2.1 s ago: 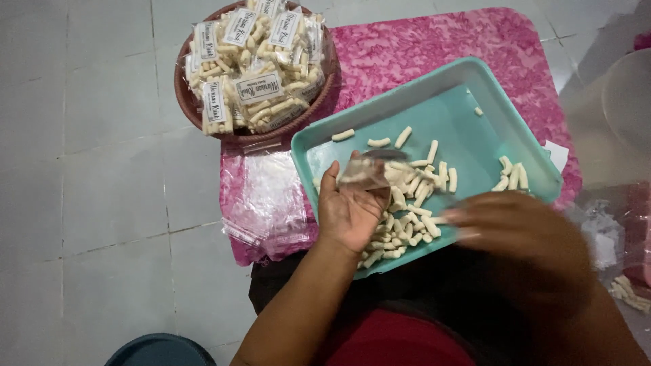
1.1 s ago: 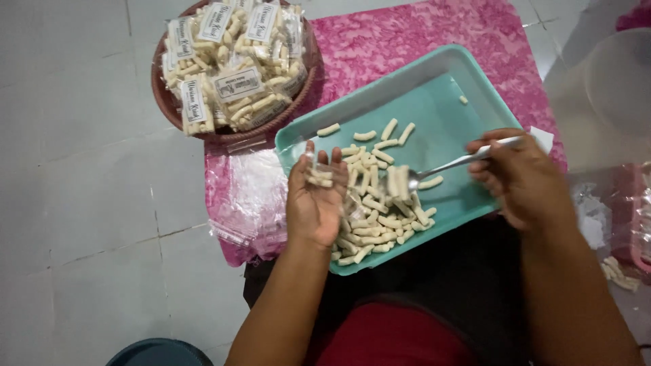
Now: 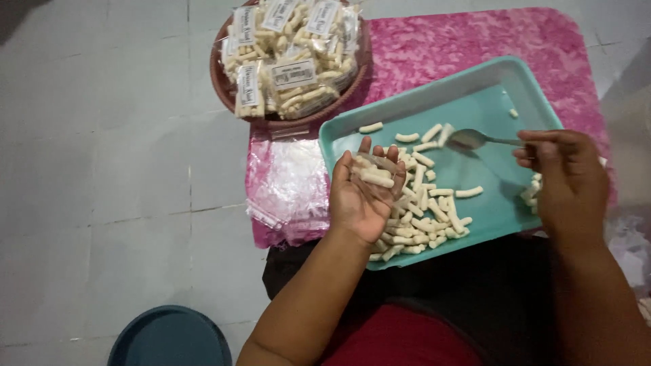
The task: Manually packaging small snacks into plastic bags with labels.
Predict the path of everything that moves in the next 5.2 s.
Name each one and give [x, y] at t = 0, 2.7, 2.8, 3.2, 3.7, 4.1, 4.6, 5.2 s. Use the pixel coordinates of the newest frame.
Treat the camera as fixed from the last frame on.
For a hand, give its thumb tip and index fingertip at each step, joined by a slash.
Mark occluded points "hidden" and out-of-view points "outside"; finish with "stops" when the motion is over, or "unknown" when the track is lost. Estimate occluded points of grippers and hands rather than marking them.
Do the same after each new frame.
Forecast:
metal spoon: [498, 140] hidden [485, 185] [493, 184] hidden hidden hidden hidden
clear plastic bag of snack sticks: [374, 173] [411, 165] [402, 164] [400, 185] [447, 189] [444, 193] [459, 189] [433, 202]
left hand: [349, 153]/[367, 142] [396, 149]/[407, 142] [387, 154]/[399, 143] [378, 164]/[403, 156] [396, 180]/[407, 157] [441, 222]/[423, 173] [442, 216]/[409, 150] [443, 225]/[430, 199]

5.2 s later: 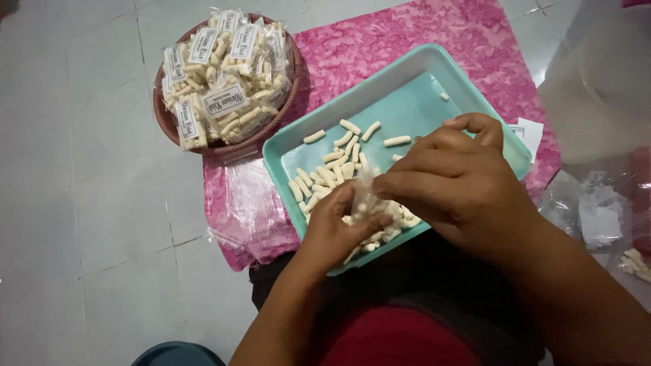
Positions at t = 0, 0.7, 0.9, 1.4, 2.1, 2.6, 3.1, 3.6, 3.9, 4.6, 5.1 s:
metal spoon: hidden [443, 168] [442, 172] [398, 202] [425, 115] [368, 126] [428, 160] [405, 172] [492, 169] stops
clear plastic bag of snack sticks: [370, 201] [318, 177] [313, 181] [312, 188] [335, 188] [339, 185] [329, 171] [336, 166] [365, 158] [373, 175] [381, 192]
left hand: [392, 218]/[380, 196] [332, 196]/[323, 173] [328, 202]/[314, 171] [316, 210]/[306, 177] [335, 215]/[329, 186] [344, 213]/[338, 187] [342, 191]/[327, 163] [345, 184]/[329, 154] [356, 186]/[341, 151] [354, 195]/[324, 149] [370, 187]/[365, 181]
right hand: [388, 188]/[378, 190] [454, 176]/[449, 157] [452, 195]/[455, 179] [422, 207]/[416, 203] [457, 117]/[449, 103] [419, 150]/[413, 120] [453, 166]/[445, 159] [414, 185]/[405, 169] [353, 179]/[377, 144] [411, 144]/[395, 119] [396, 177]/[378, 142]

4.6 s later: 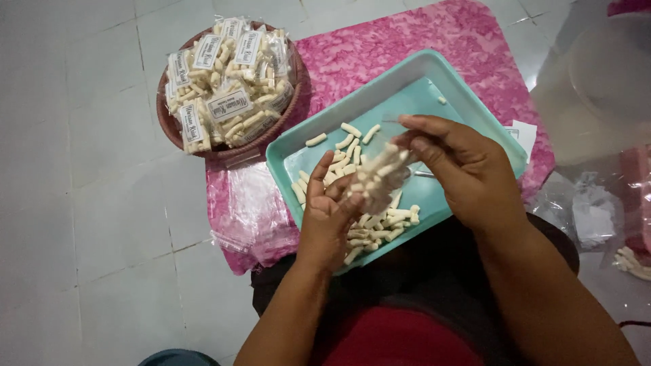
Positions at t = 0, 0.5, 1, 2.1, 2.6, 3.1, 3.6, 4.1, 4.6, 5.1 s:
clear plastic bag of snack sticks: [379, 175] [387, 191] [381, 196] [336, 188] [335, 187] [341, 181] [348, 180] [347, 194] [350, 193] [361, 192]
white printed paper label: hidden hidden hidden [507, 137] [504, 129] [532, 113] [502, 135] [418, 193] [382, 196] [389, 197]
left hand: [361, 195]/[329, 152] [376, 187]/[370, 182] [362, 179]/[365, 170] [356, 200]/[350, 173] [361, 204]/[349, 179] [363, 214]/[350, 174] [348, 203]/[335, 164] [314, 219]/[315, 172] [322, 212]/[319, 167] [327, 209]/[330, 166]
right hand: [416, 144]/[401, 121] [403, 176]/[385, 142] [393, 176]/[390, 164] [518, 145]/[507, 142] [515, 143]/[518, 142] [545, 120]/[547, 110] [512, 156]/[509, 144] [451, 199]/[417, 186] [396, 201]/[380, 186] [390, 215]/[383, 186]

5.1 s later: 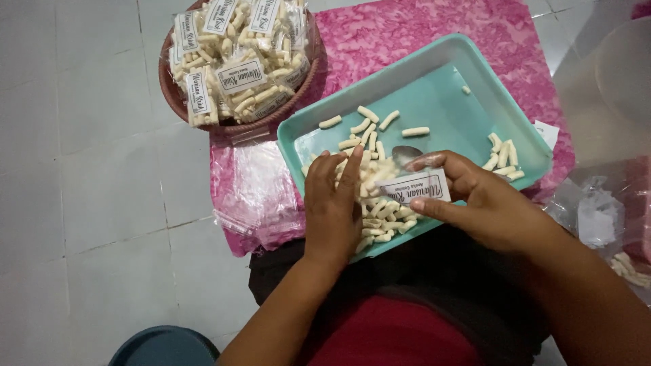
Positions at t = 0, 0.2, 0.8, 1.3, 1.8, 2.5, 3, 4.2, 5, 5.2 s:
clear plastic bag of snack sticks: [384, 181] [388, 177] [390, 184] [392, 181] [384, 184] [375, 178] [381, 185] [380, 190] [393, 196] [384, 180]
white printed paper label: [415, 189] [418, 179] [409, 186] [404, 185] [386, 188] [384, 187] [394, 187] [385, 198] [397, 205] [388, 186]
left hand: [344, 196]/[356, 151] [344, 193]/[360, 152] [357, 200]/[368, 157] [365, 195]/[355, 158] [363, 197]/[357, 157] [369, 205]/[351, 151] [372, 202]/[373, 174] [383, 201]/[374, 177] [393, 182]/[394, 168] [373, 156]/[374, 156]
right hand: [416, 208]/[409, 176] [424, 186]/[413, 168] [422, 185]/[404, 177] [419, 186]/[415, 170] [412, 187]/[414, 184] [428, 173]/[420, 169] [423, 199]/[425, 159] [409, 191]/[413, 181] [420, 177]/[399, 148] [420, 138]/[432, 95]

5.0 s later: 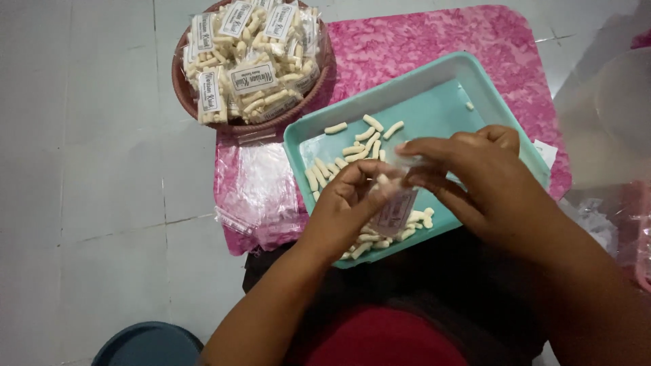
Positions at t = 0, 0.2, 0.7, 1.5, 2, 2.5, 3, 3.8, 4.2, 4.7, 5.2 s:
clear plastic bag of snack sticks: [392, 201] [383, 186] [378, 169] [365, 165] [362, 167] [368, 181] [354, 192] [197, 34] [245, 33] [245, 48] [245, 48]
white printed paper label: [395, 210] [387, 192] [384, 179] [366, 175] [366, 172] [371, 184] [363, 192] [204, 34] [245, 31] [246, 46] [246, 46]
left hand: [393, 188]/[394, 174] [374, 163]/[375, 163] [381, 160]/[367, 150] [338, 134]/[322, 119] [323, 136]/[301, 115] [374, 188]/[367, 153] [356, 189]/[363, 158] [183, 16]/[179, 6] [238, 10]/[221, 21] unknown
right hand: [419, 184]/[400, 156] [420, 148]/[434, 107] [399, 150]/[420, 109] [390, 145]/[376, 137] [365, 174]/[381, 126] [375, 197]/[382, 140] [368, 207]/[380, 136] [425, 211]/[423, 188] [466, 255]/[461, 237] [456, 253]/[452, 236] [428, 265]/[421, 248]

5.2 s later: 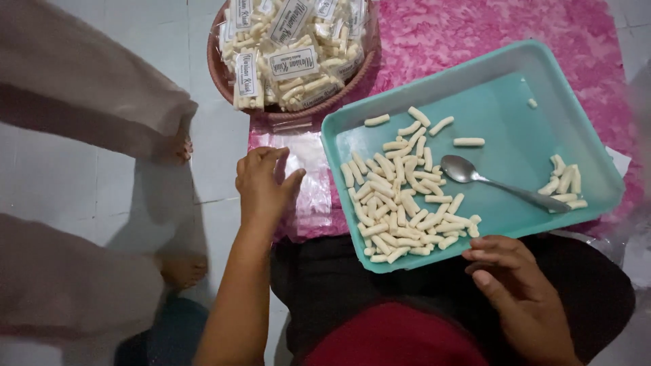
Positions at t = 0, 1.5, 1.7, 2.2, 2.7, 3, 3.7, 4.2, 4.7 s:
empty clear plastic bag: [305, 178] [259, 180] [367, 211] [370, 207] [408, 208] [401, 214] [401, 228] [405, 232] [392, 226]
left hand: [299, 171]/[286, 153] [293, 187]/[289, 188] [338, 192]/[332, 192] [352, 206]/[344, 202] [421, 251]/[419, 223] [417, 248]/[407, 249] [416, 243]/[403, 247] [403, 234]/[401, 236] [376, 218]/[371, 227]
right hand: [476, 276]/[471, 257] [410, 272]/[417, 224] [391, 267]/[398, 213] [405, 263]/[411, 230] [434, 244]/[424, 246] [444, 245]/[444, 261] [447, 258]/[448, 240] [455, 246]/[472, 221] [452, 263]/[448, 252]

